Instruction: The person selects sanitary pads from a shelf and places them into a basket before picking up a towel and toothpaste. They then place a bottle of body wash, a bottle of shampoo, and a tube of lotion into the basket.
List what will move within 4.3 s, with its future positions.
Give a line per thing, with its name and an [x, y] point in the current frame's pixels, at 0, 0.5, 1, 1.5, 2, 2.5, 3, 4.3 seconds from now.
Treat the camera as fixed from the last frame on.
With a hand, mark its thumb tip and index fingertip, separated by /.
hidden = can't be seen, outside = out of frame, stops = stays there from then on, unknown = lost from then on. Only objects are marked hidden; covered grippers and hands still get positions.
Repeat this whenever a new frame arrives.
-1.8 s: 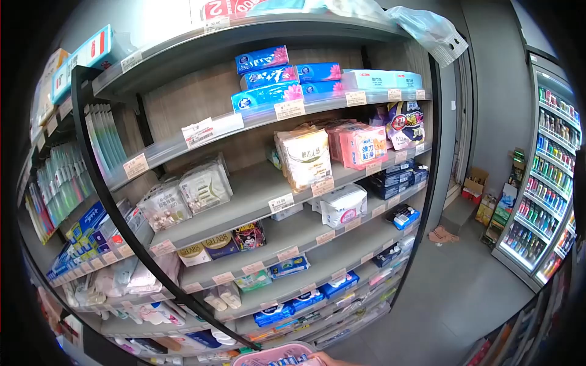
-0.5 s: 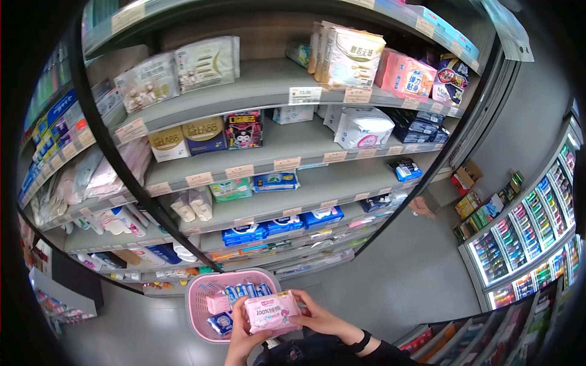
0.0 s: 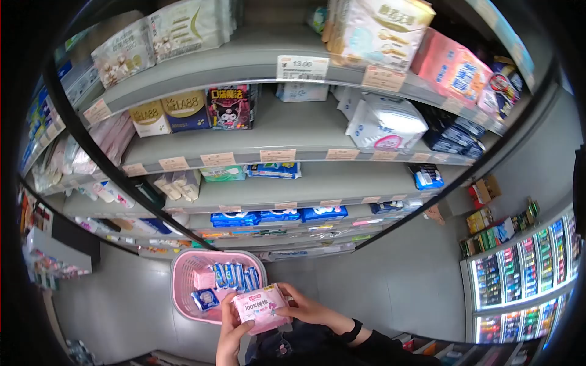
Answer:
pink sanitary pad pack: [262, 308] [261, 325] [277, 356] [311, 321] [402, 181] [398, 173] [394, 167] [397, 165]
left hand: [255, 325]/[235, 293] [258, 342]/[230, 316] outside/[251, 345] outside/[256, 352] [282, 330]/[276, 316] [298, 301]/[290, 289] [306, 296]/[297, 284] [310, 298]/[303, 285]
right hand: [277, 312]/[273, 288] [274, 324]/[264, 302] [289, 355]/[284, 331] [323, 328]/[325, 301] [401, 192]/[419, 177] [401, 182]/[407, 163] [398, 167]/[402, 158] [412, 171]/[414, 158]

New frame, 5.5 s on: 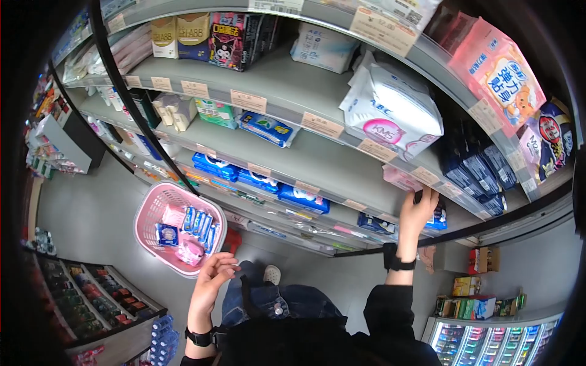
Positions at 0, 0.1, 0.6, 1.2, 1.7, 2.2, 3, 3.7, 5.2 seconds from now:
left hand: [231, 272]/[231, 255] [233, 271]/[235, 256] [202, 257]/[203, 249] [214, 238]/[206, 228] unknown
right hand: [411, 191]/[419, 183] [386, 192]/[390, 184] [333, 179]/[332, 169] [332, 181]/[335, 171] stops

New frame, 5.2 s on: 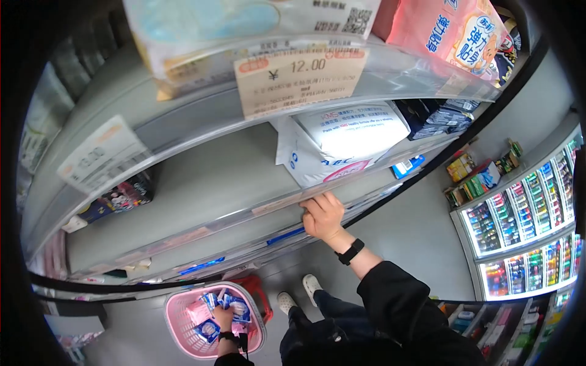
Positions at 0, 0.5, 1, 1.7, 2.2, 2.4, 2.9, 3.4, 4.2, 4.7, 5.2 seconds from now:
bunch of blue sanitary pad packs: [234, 307] [236, 324] [307, 321] [314, 293] [319, 300] [319, 302] [315, 301] [319, 299] [275, 329] outside outside
blue sanitary pad pack with leaf logo: hidden hidden [216, 213] [216, 213] [216, 213] [216, 213] [216, 213] [216, 213] [216, 213] [200, 209] [207, 180]
left hand: [231, 306]/[225, 309] [226, 339]/[221, 327] [278, 335]/[278, 323] [272, 323]/[275, 304] [292, 325]/[287, 292] [301, 318]/[288, 293] [311, 302]/[277, 278] [316, 294]/[294, 273] [264, 359]/[258, 327] outside outside
right hand: [309, 209]/[305, 205] [313, 213]/[309, 209] [356, 302]/[334, 279] [379, 280]/[367, 238] [364, 292]/[344, 254] [353, 307]/[342, 260] [342, 306]/[334, 266] [330, 316]/[334, 261] [293, 315]/[279, 290] [217, 225]/[201, 199] [224, 161]/[223, 149]

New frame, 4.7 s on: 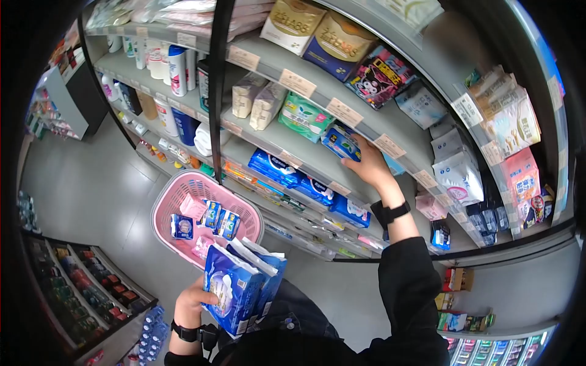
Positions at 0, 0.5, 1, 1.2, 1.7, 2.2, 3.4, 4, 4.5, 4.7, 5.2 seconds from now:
bunch of blue sanitary pad packs: [240, 285] [230, 286] [266, 265] [277, 259] [322, 240] [367, 184] [347, 155] [347, 161] stops
blue sanitary pad pack with leaf logo: [342, 144] [354, 136] [351, 136] [351, 138] [359, 140] hidden hidden hidden hidden hidden hidden
left hand: [214, 301]/[231, 271] [208, 308]/[216, 271] [255, 288]/[253, 239] [269, 280]/[264, 232] [313, 258]/[318, 207] [364, 180]/[340, 134] [301, 190]/[297, 172] [216, 231]/[213, 229] [218, 230]/[212, 218] [216, 227]/[213, 217] [234, 229]/[229, 226]
right hand: [349, 162]/[354, 140] [380, 138]/[387, 133] [376, 145]/[382, 136] [373, 142]/[376, 141] [338, 240]/[314, 198] [380, 192]/[373, 168] [356, 169]/[371, 154] [359, 246]/[359, 240] [353, 304]/[355, 298] [345, 308]/[346, 302] [343, 300]/[344, 294]

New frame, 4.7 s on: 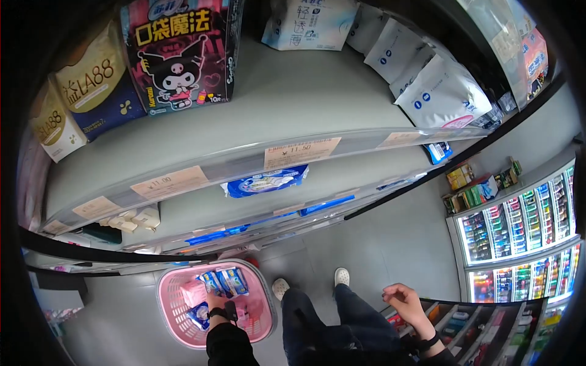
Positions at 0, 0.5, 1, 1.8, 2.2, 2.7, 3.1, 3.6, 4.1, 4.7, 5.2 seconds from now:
bunch of blue sanitary pad packs: [223, 283] [229, 280] [214, 284] [375, 275] [404, 272] [379, 270] [377, 273] [349, 256] [337, 249] [269, 194] [282, 188]
left hand: [225, 295]/[215, 289] [239, 285]/[234, 283] [208, 283]/[209, 281] [362, 292]/[345, 264] [373, 309]/[400, 260] [383, 294]/[360, 264] [385, 301]/[365, 266] [283, 280]/[292, 267] [297, 262]/[299, 244] [264, 213]/[236, 192] [269, 198]/[230, 169]
right hand: [389, 298]/[386, 293] [381, 295]/[379, 288] [376, 286]/[372, 278] [403, 280]/[397, 232] [421, 258]/[401, 243] [425, 257]/[405, 239] [401, 291]/[403, 227] [404, 240]/[400, 219] [367, 237]/[355, 210] [296, 204]/[314, 156] [304, 198]/[312, 156]

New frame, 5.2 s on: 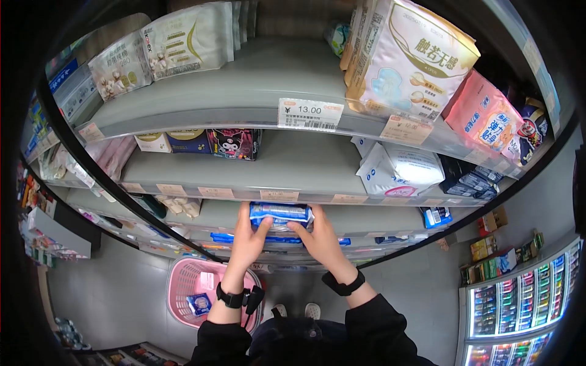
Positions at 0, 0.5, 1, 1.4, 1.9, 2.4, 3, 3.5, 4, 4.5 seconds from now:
single blue sanitary pad pack: [200, 304] [200, 304] [200, 304] [201, 303] [207, 301] [225, 290] [293, 281] [287, 271] [283, 222] [278, 214]
left hand: [271, 219]/[253, 196] [268, 219]/[254, 200] [195, 280]/[195, 278] [202, 297]/[205, 298] [208, 301]/[211, 302] [216, 300]/[210, 288] [278, 294]/[262, 256] [271, 284]/[249, 250] [265, 227]/[249, 209] [260, 217]/[249, 202]
right hand: [291, 225]/[305, 200] [296, 226]/[309, 206] [342, 275]/[342, 267] [344, 308]/[343, 302] [349, 313]/[348, 305] [330, 298]/[329, 287] [316, 295]/[325, 257] [307, 278]/[309, 253] [296, 226]/[313, 220] [292, 220]/[305, 205]

